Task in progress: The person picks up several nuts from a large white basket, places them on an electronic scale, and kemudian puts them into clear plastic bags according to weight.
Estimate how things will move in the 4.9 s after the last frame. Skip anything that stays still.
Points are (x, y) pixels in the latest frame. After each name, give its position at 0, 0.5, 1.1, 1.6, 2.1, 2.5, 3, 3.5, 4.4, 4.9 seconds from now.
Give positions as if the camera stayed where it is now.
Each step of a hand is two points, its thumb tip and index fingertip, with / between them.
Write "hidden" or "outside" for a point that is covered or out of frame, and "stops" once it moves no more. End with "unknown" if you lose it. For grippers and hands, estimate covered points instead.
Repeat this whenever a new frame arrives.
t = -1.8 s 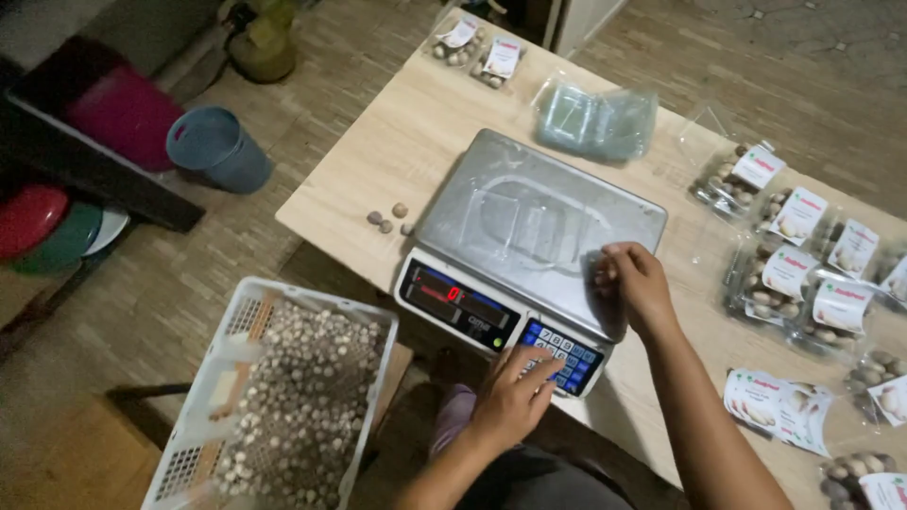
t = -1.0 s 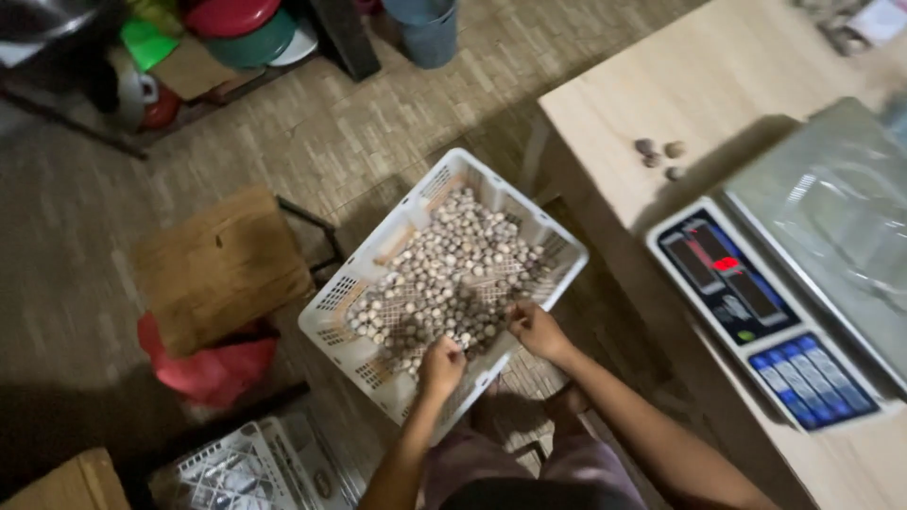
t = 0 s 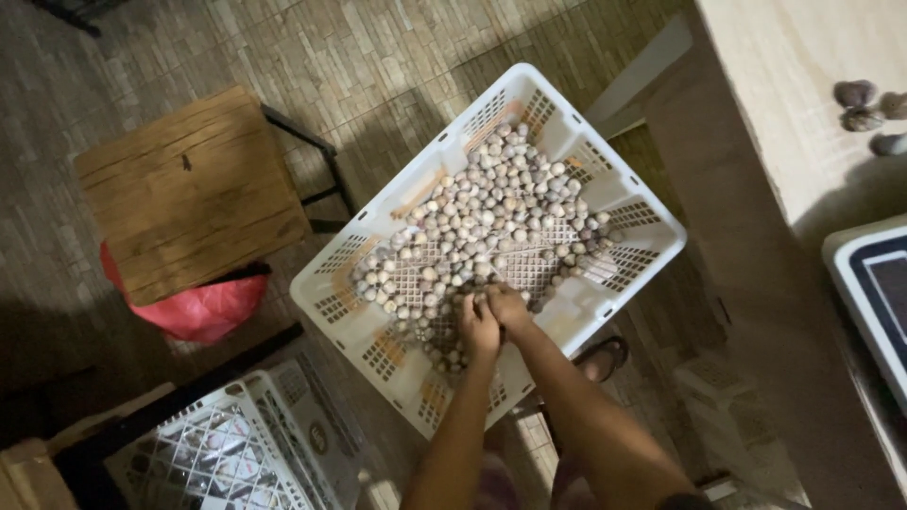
first handful of nuts: (499, 293) (498, 337) (542, 339) outside outside outside stops
second handful of nuts: (478, 303) (476, 308) (420, 338) (829, 298) outside outside (698, 389) outside outside outside
left hand: (478, 297)/(475, 291) (475, 301)/(477, 294) (411, 315)/(423, 306) (872, 252)/(875, 229) outside outside (717, 351)/(726, 334) outside outside outside
right hand: (484, 280)/(486, 285) (486, 302)/(484, 313) (529, 304)/(534, 297) outside outside outside outside outside outside outside

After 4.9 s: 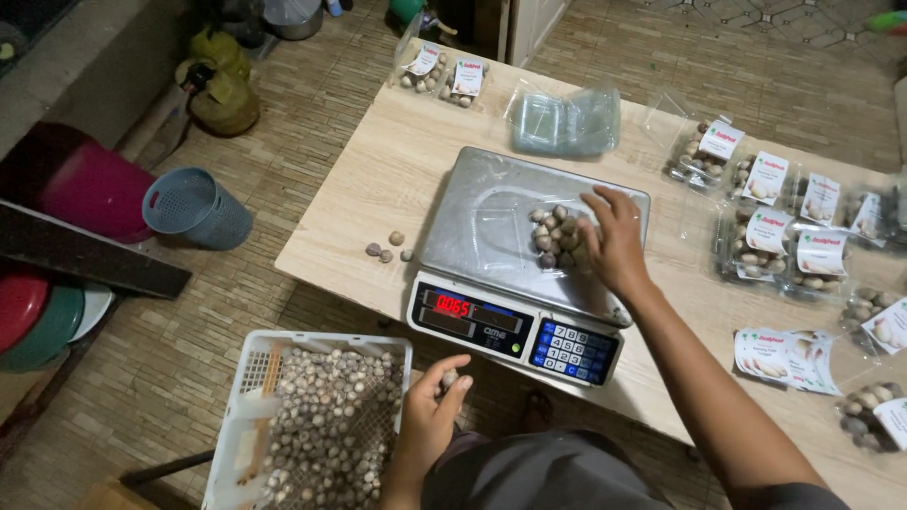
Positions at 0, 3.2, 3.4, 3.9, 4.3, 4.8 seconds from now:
second handful of nuts: (449, 380) hidden (506, 411) hidden hidden hidden
left hand: (466, 380)/(475, 361) (451, 397)/(462, 375) (501, 388)/(520, 364) (474, 379)/(456, 337) (502, 364)/(472, 323) (458, 381)/(446, 351)
right hand: (583, 219)/(582, 195) (505, 362)/(480, 371) (505, 375)/(485, 390) (493, 403)/(478, 384) (529, 319)/(524, 318) (571, 221)/(566, 214)

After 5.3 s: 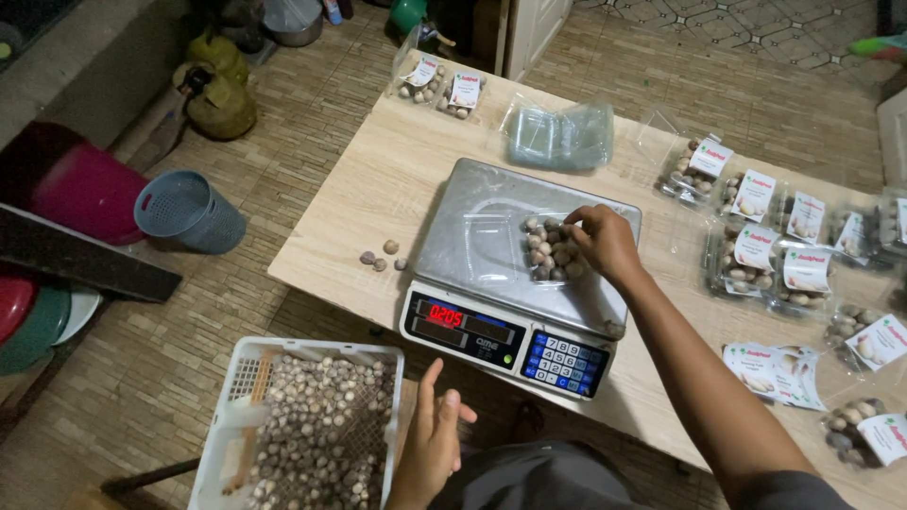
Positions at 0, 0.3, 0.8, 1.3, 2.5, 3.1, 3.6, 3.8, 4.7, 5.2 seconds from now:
white printed label card: hidden hidden hidden hidden hidden (756, 369) (775, 376) (775, 369) (636, 345) (562, 253)
left hand: (448, 393)/(439, 361) (460, 393)/(450, 362) (448, 397)/(439, 370) (438, 401)/(444, 381) (505, 413)/(515, 424) (590, 421)/(577, 418) (592, 417)/(584, 418) (607, 416)/(596, 416) (635, 353)/(625, 356) (563, 317)/(565, 317)
right hand: (568, 230)/(564, 227) (557, 224)/(553, 223) (531, 235)/(526, 231) (593, 217)/(583, 209) (555, 415)/(543, 409) (774, 359)/(775, 342) (759, 347)/(766, 351) (773, 344)/(768, 351) (646, 314)/(643, 306) (569, 238)/(570, 234)

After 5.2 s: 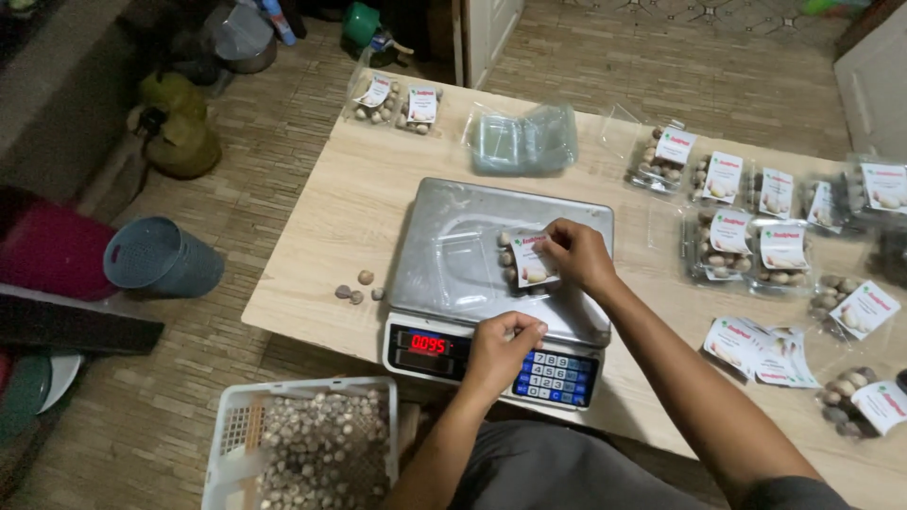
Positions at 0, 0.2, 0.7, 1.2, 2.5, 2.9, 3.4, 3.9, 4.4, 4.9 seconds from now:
clear plastic clamshell container: (499, 262) (499, 262) (499, 262) (502, 255) (521, 254) (534, 260) (522, 258) (435, 230) (358, 182) (360, 161)
first handful of nuts: (516, 265) (516, 265) (516, 265) (528, 264) (518, 272) (541, 272) (525, 273) (439, 245) (360, 195) (361, 173)
white printed label card: (536, 261) (533, 252) (526, 256) (521, 245) (517, 247) (526, 250) (516, 250) (430, 218) (352, 172) (358, 153)
left hand: (542, 328)/(545, 328) (521, 311)/(524, 310) (521, 288)/(526, 279) (524, 280)/(530, 274) (503, 271)/(503, 244) (543, 274)/(535, 252) (500, 264)/(495, 271) (431, 233)/(429, 236) (350, 174)/(352, 189) (331, 155)/(337, 175)
right hand: (541, 244)/(542, 240) (536, 248)/(545, 223) (527, 257)/(528, 248) (548, 242)/(540, 231) (523, 281)/(518, 246) (568, 251)/(560, 251) (554, 258)/(551, 264) (474, 230)/(472, 234) (386, 180)/(386, 186) (388, 172)/(396, 177)

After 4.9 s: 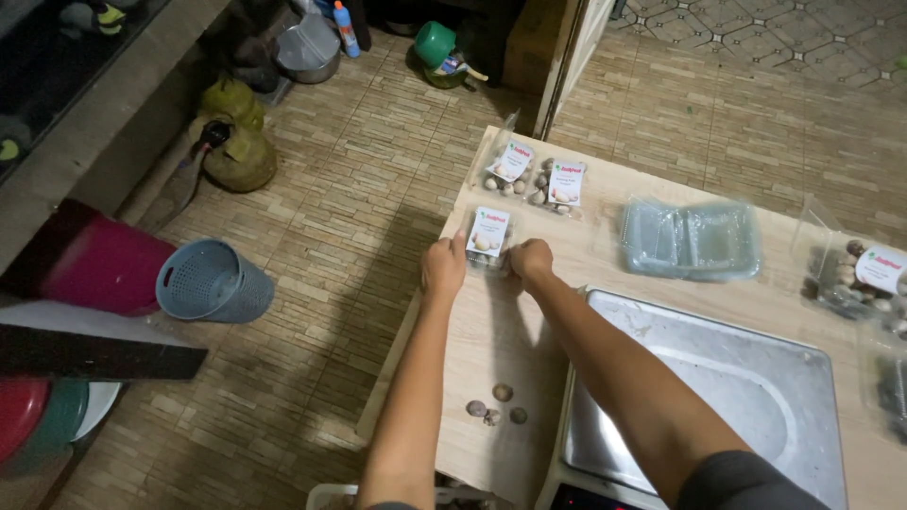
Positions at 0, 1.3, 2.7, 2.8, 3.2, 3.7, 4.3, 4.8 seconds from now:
clear plastic clamshell container: (489, 241) (471, 220) stops
first handful of nuts: (488, 254) (473, 229) stops
second handful of nuts: hidden (436, 370) (696, 372) stops
white printed label card: (488, 231) (479, 208) stops
clear plastic clamshell container: hidden (691, 228) (680, 374) stops
left hand: (459, 233)/(455, 250) (429, 347)/(440, 337) (708, 401)/(717, 372) (702, 436)/(700, 405) outside outside outside outside
right hand: (513, 250)/(516, 252) (734, 224)/(738, 232) (863, 455)/(848, 460) (842, 467)/(833, 480) outside outside/(450, 486) outside outside

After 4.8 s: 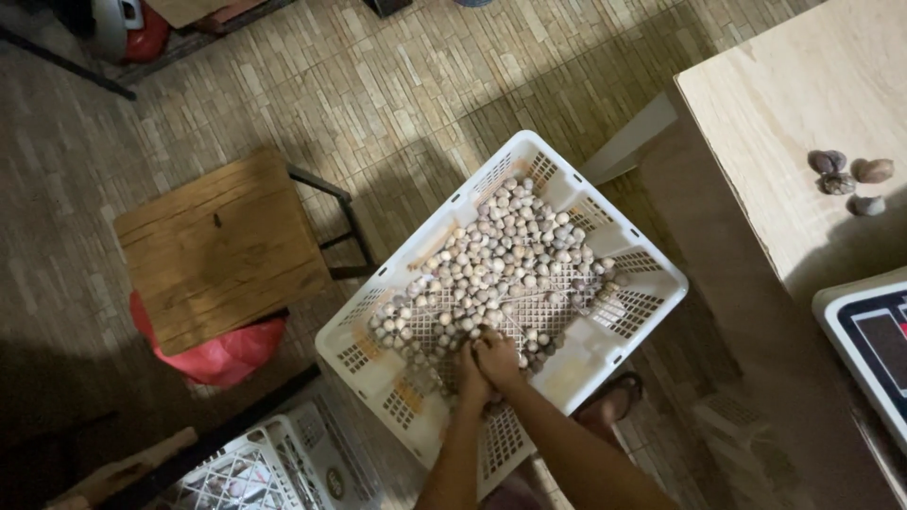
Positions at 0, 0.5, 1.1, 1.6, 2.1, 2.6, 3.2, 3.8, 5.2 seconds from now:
third handful of nuts: (482, 337) (494, 352) (519, 383) (753, 455) outside outside outside stops
small handful of nuts: hidden hidden (485, 368) (705, 436) outside outside outside outside outside
left hand: (483, 344)/(476, 344) (487, 333)/(478, 334) (508, 363)/(500, 360) (736, 442)/(733, 428) outside outside outside outside outside
right hand: (479, 342)/(484, 340) (482, 348)/(478, 352) (512, 368)/(515, 361) (743, 456)/(731, 416) outside outside outside outside outside

